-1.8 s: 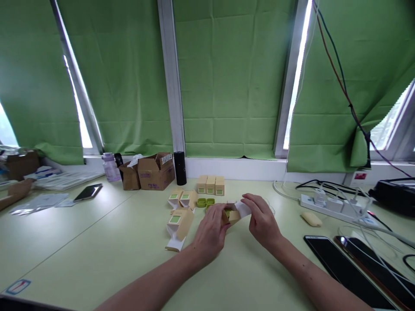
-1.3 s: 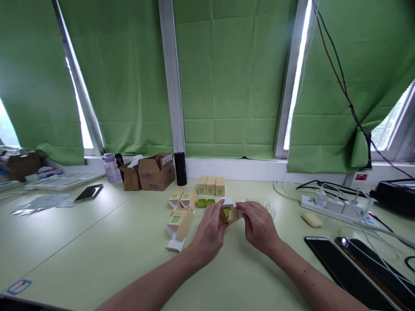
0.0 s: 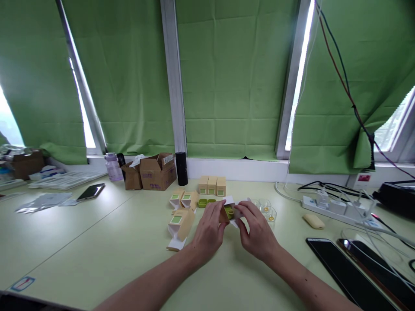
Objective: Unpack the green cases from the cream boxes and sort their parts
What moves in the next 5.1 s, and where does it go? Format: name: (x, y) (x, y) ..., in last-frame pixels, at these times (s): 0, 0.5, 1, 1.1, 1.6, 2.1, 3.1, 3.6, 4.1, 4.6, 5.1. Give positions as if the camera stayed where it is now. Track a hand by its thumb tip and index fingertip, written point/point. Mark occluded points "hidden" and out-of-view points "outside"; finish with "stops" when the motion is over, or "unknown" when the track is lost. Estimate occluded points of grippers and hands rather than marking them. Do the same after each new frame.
cream cardboard box with green label: (228, 213) (230, 218) (227, 214) (226, 213) (223, 202) (221, 199) (219, 201) (222, 206) (231, 208) (234, 204) (233, 205)
green case lid: (229, 211) (231, 211) (234, 211) (235, 210) (248, 206) (242, 214) (237, 224) stops
clear case base with yellow center: hidden hidden hidden hidden (242, 210) (239, 220) (237, 233) stops
left hand: (224, 220)/(226, 201) (227, 225)/(233, 207) (223, 219)/(229, 200) (223, 218)/(228, 200) (217, 212)/(217, 192) (219, 207)/(210, 189) (213, 202)/(218, 200) (217, 204)/(222, 201) (219, 206)/(224, 199) (228, 219)/(227, 198) (229, 218)/(227, 199)
right hand: (240, 219)/(232, 207) (238, 216)/(236, 219) (240, 209)/(240, 213) (241, 208)/(242, 212) (252, 199)/(253, 204) (243, 205)/(245, 211) (240, 218)/(239, 221) (235, 214)/(233, 210) (237, 210)/(234, 209) (240, 206)/(236, 206) (237, 209)/(236, 206)

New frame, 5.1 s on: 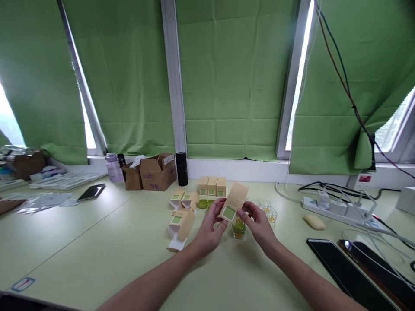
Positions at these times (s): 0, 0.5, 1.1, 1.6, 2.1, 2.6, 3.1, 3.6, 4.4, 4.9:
cream cardboard box with green label: (233, 206) (232, 206) (233, 205) (235, 206) (234, 210) (235, 211) (236, 212) (236, 213) (234, 211) (234, 216)
left hand: (230, 219)/(227, 200) (230, 221)/(227, 200) (232, 220)/(228, 203) (224, 213)/(229, 204) (232, 221)/(226, 205) (225, 214)/(228, 209) (221, 209)/(225, 213) (227, 213)/(227, 218) (227, 213)/(224, 216) (216, 216)/(222, 215)
right hand: (237, 209)/(236, 207) (237, 209)/(236, 207) (239, 206)/(236, 211) (242, 204)/(239, 212) (239, 206)/(233, 213) (242, 205)/(235, 209) (242, 205)/(238, 208) (240, 208)/(237, 210) (240, 208)/(238, 214) (246, 213)/(245, 205)

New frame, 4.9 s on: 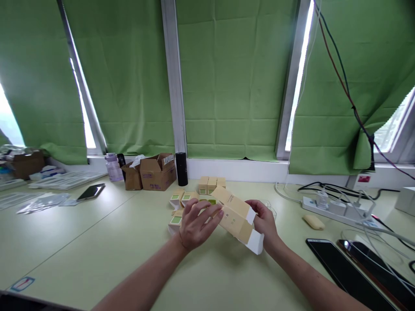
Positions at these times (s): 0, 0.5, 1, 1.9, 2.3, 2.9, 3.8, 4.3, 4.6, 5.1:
cream cardboard box with green label: (233, 216) (220, 197) (166, 195) (161, 229) (163, 227) (165, 224) stops
green case lid: (238, 225) (238, 225) (238, 225) (238, 225) (238, 225) (238, 225) (238, 225) (238, 225) (239, 224) (233, 212)
clear case base with yellow center: (238, 234) (238, 234) (238, 234) (238, 234) (238, 234) (238, 234) (238, 234) (238, 234) (239, 233) (233, 221)
left hand: (216, 216)/(221, 215) (209, 201)/(211, 201) (160, 195)/(153, 204) (161, 224)/(151, 234) (162, 222)/(152, 234) (191, 218)/(195, 205) (193, 213)/(193, 206) (220, 222)/(225, 208) (235, 237)/(237, 218) (232, 220)/(229, 211)
right hand: (245, 213)/(245, 205) (243, 210)/(243, 211) (242, 210)/(241, 212) (240, 211)/(239, 213) (240, 211)/(239, 212) (241, 211)/(239, 212) (241, 211)/(240, 212) (241, 210)/(242, 215) (240, 211)/(242, 216) (235, 220)/(233, 211)

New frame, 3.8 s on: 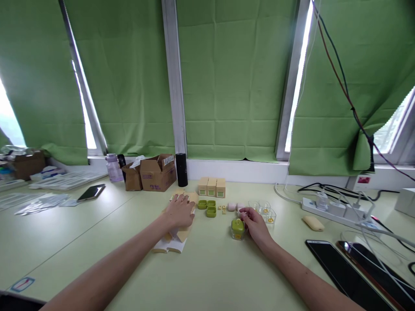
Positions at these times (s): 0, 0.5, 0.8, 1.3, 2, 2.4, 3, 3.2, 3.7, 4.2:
green case lid: (237, 225) (237, 225) (238, 225) (232, 213) (237, 209) (236, 210) (233, 209) (232, 209) (230, 210) (231, 214)
clear case base with yellow center: (237, 234) (237, 234) (238, 234) (233, 222) (238, 217) (238, 217) (238, 215) (237, 214) (237, 211) (238, 215)
left hand: (193, 214)/(193, 207) (220, 223)/(224, 209) (235, 238)/(237, 219) (232, 221)/(229, 212) (228, 213)/(230, 209) (227, 213)/(229, 209) (229, 212)/(231, 209) (229, 212)/(230, 208) (231, 216)/(234, 206) (227, 211)/(230, 204)
right hand: (240, 212)/(239, 213) (241, 211)/(241, 216) (240, 212)/(241, 217) (234, 221)/(232, 212) (245, 211)/(238, 211) (246, 210)/(237, 211) (238, 214)/(237, 204) (236, 216)/(237, 204) (232, 219)/(239, 202) (234, 223)/(238, 203)

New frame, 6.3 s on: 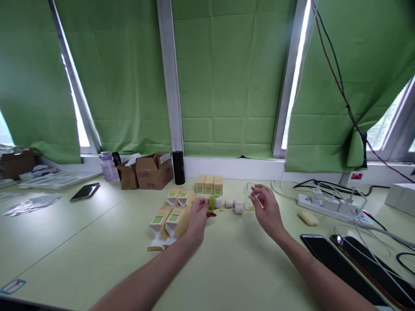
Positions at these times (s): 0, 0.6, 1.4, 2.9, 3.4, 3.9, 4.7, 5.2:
green case lid: (212, 202) (214, 204) (214, 204) (221, 213) (233, 203) (231, 208) (227, 209) (226, 209)
clear case base with yellow center: (250, 191) (256, 210) (260, 212) (266, 215) stops
white cylindrical insert: (219, 203) (221, 204) (220, 204) (225, 216) (239, 205) (237, 208) (232, 212) (231, 212)
left hand: (211, 198)/(209, 204) (213, 199)/(211, 205) (213, 198)/(211, 205) (221, 210)/(216, 214) (214, 203)/(214, 214) (219, 202)/(216, 203) (227, 213)/(229, 203) (227, 213)/(232, 206)
right hand: (252, 196)/(251, 196) (257, 212)/(253, 213) (265, 216)/(260, 201) (235, 219)/(221, 212) (239, 205)/(233, 203) (234, 207)/(235, 207) (236, 216)/(230, 205) (234, 216)/(227, 206)

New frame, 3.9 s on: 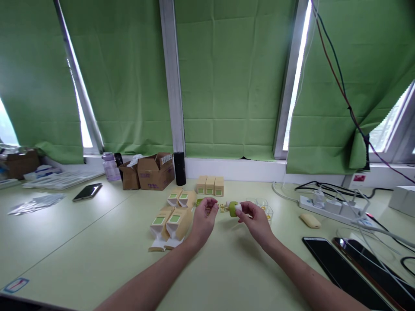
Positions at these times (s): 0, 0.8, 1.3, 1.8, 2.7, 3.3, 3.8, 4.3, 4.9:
green case lid: (233, 209) (229, 210) (227, 210) (226, 212) (228, 210) (220, 202) (218, 201) (216, 199) (215, 199)
white cylindrical insert: (238, 209) (233, 213) (232, 214) (231, 213) (242, 202) (248, 197) (241, 202) (230, 206) (228, 209)
left hand: (220, 204)/(218, 204) (229, 215)/(230, 205) (229, 215)/(234, 207) (227, 211)/(233, 206) (228, 215)/(226, 204) (223, 206)/(218, 198) (220, 204)/(215, 196) stops
right hand: (236, 209)/(236, 208) (237, 217)/(231, 206) (236, 218)/(228, 207) (234, 217)/(228, 207) (248, 198)/(240, 200) (251, 196)/(246, 190) (239, 206)/(243, 194) (235, 211)/(226, 202) (234, 214)/(228, 204)

